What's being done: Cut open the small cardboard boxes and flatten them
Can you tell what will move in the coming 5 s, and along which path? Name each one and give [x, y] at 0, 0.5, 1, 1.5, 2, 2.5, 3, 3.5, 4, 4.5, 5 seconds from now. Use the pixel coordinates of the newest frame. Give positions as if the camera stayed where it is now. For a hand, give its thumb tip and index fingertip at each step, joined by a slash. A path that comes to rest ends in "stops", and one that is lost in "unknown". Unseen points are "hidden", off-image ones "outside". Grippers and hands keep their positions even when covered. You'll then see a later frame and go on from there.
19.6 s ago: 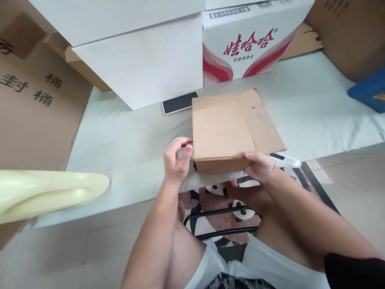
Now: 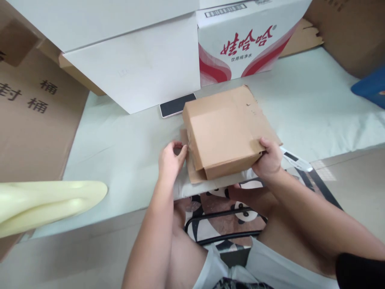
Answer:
small taped brown cardboard box: [227, 133] [219, 153] [209, 148] [191, 122] [223, 116] [228, 119] [201, 127] [199, 131] [202, 135] [209, 148] [209, 145]
white utility knife: [295, 161] [300, 144] [295, 142] [287, 148] [269, 140] [279, 138] [254, 158] [244, 160] [238, 159] [241, 168] [242, 169]
left hand: [185, 146]/[182, 145] [188, 152]/[177, 134] unknown
right hand: [261, 138]/[257, 131] [260, 135]/[246, 131] [280, 118]/[269, 123] [265, 125]/[262, 127] [246, 136]/[270, 125] [261, 127]/[273, 120] [237, 149]/[238, 147] [233, 157]/[226, 152] [231, 154]/[225, 151] [238, 162]/[231, 155] [238, 163]/[230, 155]

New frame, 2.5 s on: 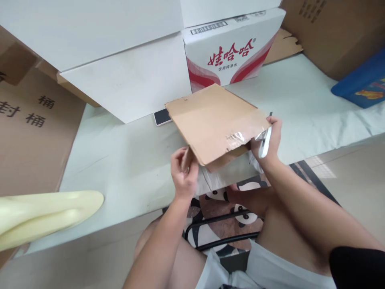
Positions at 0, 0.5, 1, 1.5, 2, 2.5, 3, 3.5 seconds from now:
small taped brown cardboard box: [215, 125] [191, 134] [190, 139] [195, 148] [203, 160] stops
white utility knife: [266, 140] [244, 161] [236, 162] [231, 162] [235, 171] [236, 172] stops
left hand: [195, 158]/[186, 151] [168, 145]/[175, 143] [149, 151]/[168, 134] [164, 154]/[174, 147] [170, 175]/[170, 164] stops
right hand: [249, 131]/[260, 123] [228, 152]/[229, 150] [226, 161]/[219, 155] [224, 157]/[218, 155] [232, 164]/[224, 158] [231, 165]/[224, 158] [231, 166]/[224, 161] [232, 167]/[225, 162]

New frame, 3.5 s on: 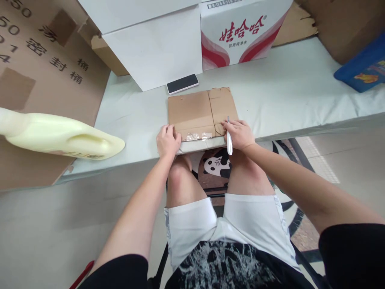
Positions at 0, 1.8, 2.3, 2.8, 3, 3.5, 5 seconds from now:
small taped brown cardboard box: [202, 115] [210, 116] [315, 79] outside [312, 18] stops
white utility knife: [229, 140] [258, 117] [359, 131] outside [280, 79] [219, 125] [220, 128]
right hand: [227, 133]/[221, 129] [236, 119]/[239, 116] [319, 113]/[335, 108] outside/[312, 32] [269, 73]/[272, 75] [220, 120]/[216, 116] [218, 120]/[217, 121]

